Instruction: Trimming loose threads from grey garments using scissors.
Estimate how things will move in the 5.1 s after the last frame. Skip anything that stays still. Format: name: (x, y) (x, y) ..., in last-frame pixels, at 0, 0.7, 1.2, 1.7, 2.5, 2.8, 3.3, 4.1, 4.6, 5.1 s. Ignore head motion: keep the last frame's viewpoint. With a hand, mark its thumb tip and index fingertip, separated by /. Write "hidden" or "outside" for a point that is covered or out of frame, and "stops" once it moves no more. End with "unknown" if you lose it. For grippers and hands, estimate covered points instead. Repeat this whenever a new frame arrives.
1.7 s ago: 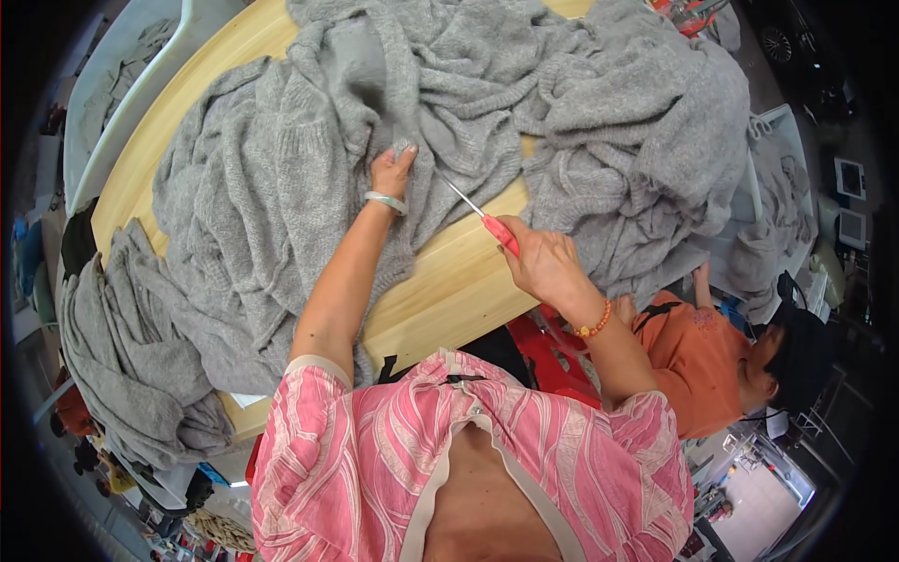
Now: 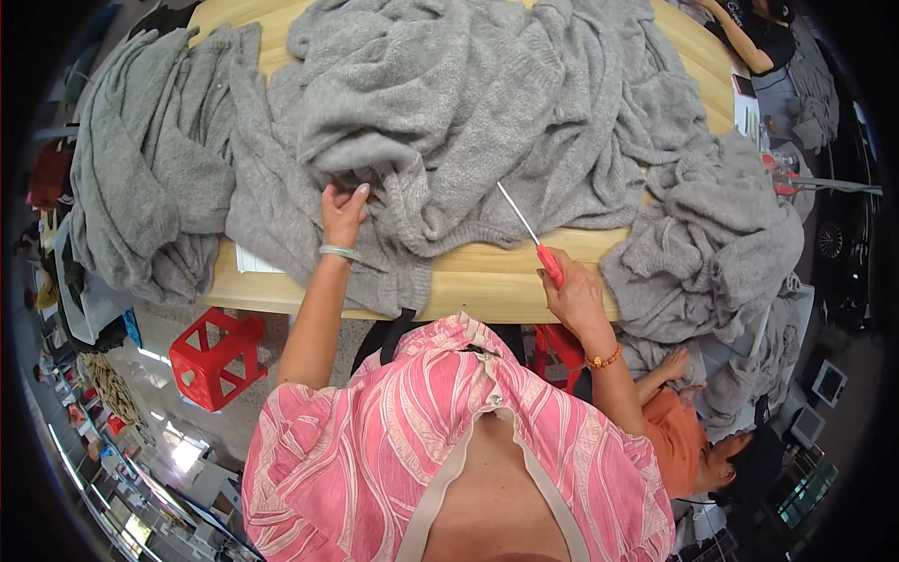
red-handled tool with long metal tip: (541, 250) (570, 241) (591, 251) (601, 184) (591, 118) (574, 122) (564, 184) (524, 207) (542, 206) (550, 212)
grey knit cardigan: (414, 119) (475, 101) (475, 110) (471, 104) (470, 113) (466, 113) (447, 112) (455, 107) (463, 112) (462, 103)
left hand: (368, 186)/(337, 179) (383, 92)/(386, 79) (532, 139)/(549, 106) (548, 96)/(572, 88) (453, 44)/(439, 49) (528, 133)/(541, 115) (504, 177)/(524, 151) (514, 165)/(535, 140) (473, 213)/(483, 170) (401, 208)/(403, 182)
right hand: (545, 271)/(549, 250) (575, 265)/(579, 245) (595, 271)/(601, 253) (593, 209)/(605, 199) (573, 154)/(571, 140) (566, 150)/(570, 141) (565, 206)/(574, 200) (500, 235)/(519, 233) (532, 238)/(540, 223) (532, 246)/(543, 230)

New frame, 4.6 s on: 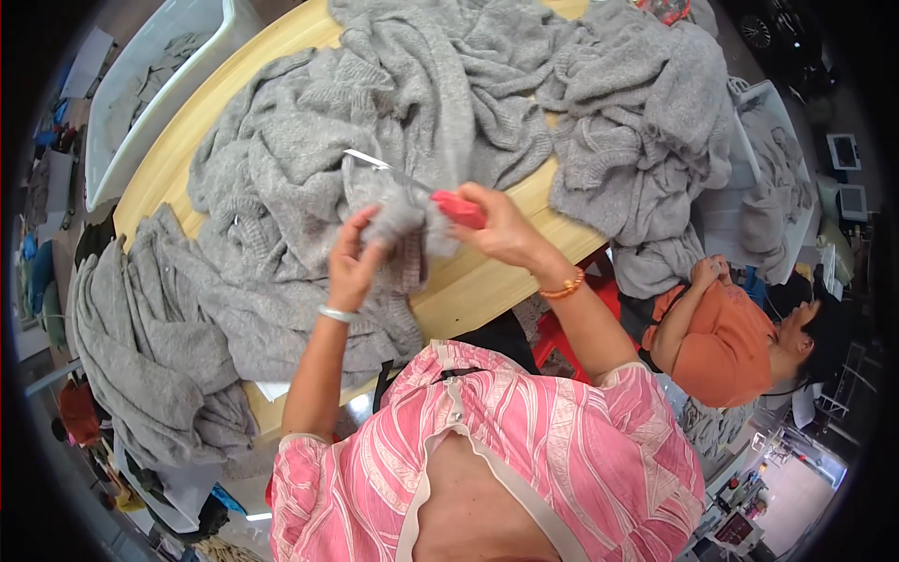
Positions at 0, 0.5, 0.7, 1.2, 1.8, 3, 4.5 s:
red-handled tool with long metal tip: (438, 198) (442, 199) (446, 306) (455, 348) (777, 77) (596, 167) (513, 175)
grey knit cardigan: (344, 169) (325, 169) (316, 291) (289, 345) (680, 33) (649, 60) (649, 60)
grey knit cardigan: (485, 42) (485, 42) (485, 42) (485, 42) (485, 42) (480, 21) (360, 110)
left hand: (393, 244)/(378, 205) (323, 282)/(312, 261) (284, 457)/(278, 435) (280, 307)/(274, 320) (732, 87)/(737, 49) (401, 90)/(403, 85) (415, 128)/(408, 94)
right hand: (449, 230)/(448, 212) (447, 238)/(448, 217) (469, 315)/(459, 304) (488, 361)/(464, 354) (759, 67)/(768, 55) (600, 185)/(599, 162) (531, 193)/(526, 169)

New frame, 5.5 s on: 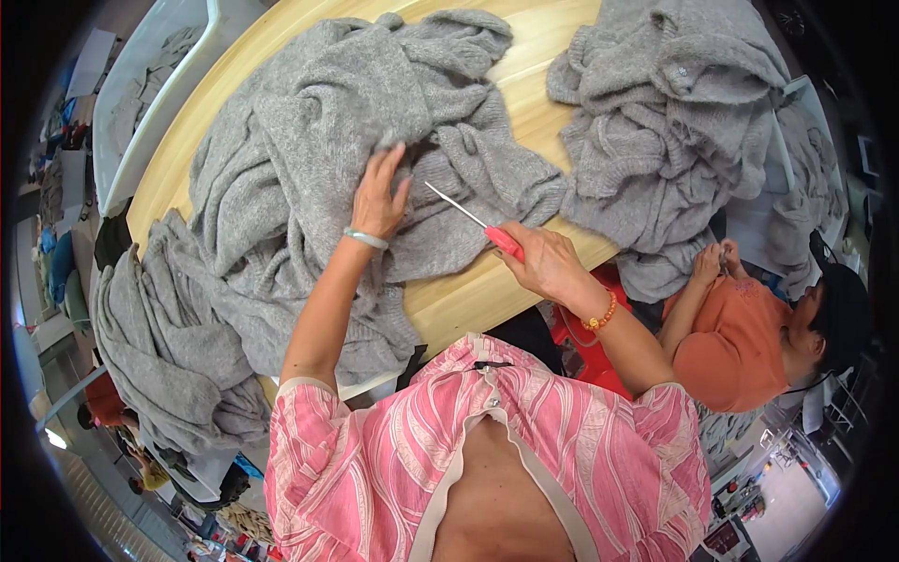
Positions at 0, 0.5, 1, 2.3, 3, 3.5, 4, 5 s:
red-handled tool with long metal tip: (490, 232) (484, 217) (485, 270) (314, 115) (618, 138) (606, 239) (573, 259) (517, 275)
grey knit cardigan: (351, 133) (349, 126) (352, 147) (388, 138) (493, 145) (494, 153) (494, 162) (498, 149)
left hand: (412, 184)/(403, 145) (413, 142)/(406, 107) (412, 244)/(413, 214) (447, 272)/(442, 256) (496, 269)/(486, 232) (532, 246)/(541, 229) (467, 211)/(445, 188) (449, 166)/(454, 159)
right hand: (505, 253)/(508, 237) (507, 236)/(511, 219) (504, 285)/(504, 267) (325, 134)/(341, 113) (610, 157)/(619, 146) (600, 258)/(608, 243) (575, 280)/(582, 257) (538, 287)/(545, 271)

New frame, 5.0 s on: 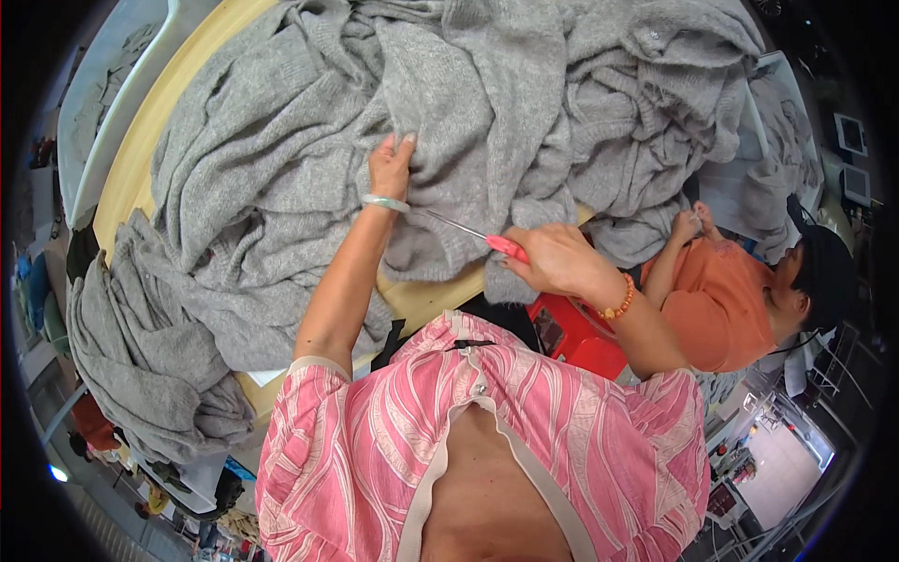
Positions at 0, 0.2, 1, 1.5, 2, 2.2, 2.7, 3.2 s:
red-handled tool with long metal tip: (490, 240) (523, 242) hidden hidden (679, 148) (663, 168) (556, 188) (512, 222)
grey knit cardigan: (464, 119) (464, 124) (452, 240) (779, 38) (657, 23) stops
grey knit cardigan: hidden hidden outside outside outside outside (365, 53) (239, 149)
left hand: (415, 136)/(419, 130) (436, 209)/(415, 178) (419, 442)/(456, 435) (728, 14)/(757, 15) (517, 32)/(534, 8) (467, 52)/(478, 44) (287, 234)/(291, 227) (360, 268)/(357, 263)
right hand: (513, 251)/(519, 235) (533, 269)/(539, 248) (539, 203)/(532, 153) unknown

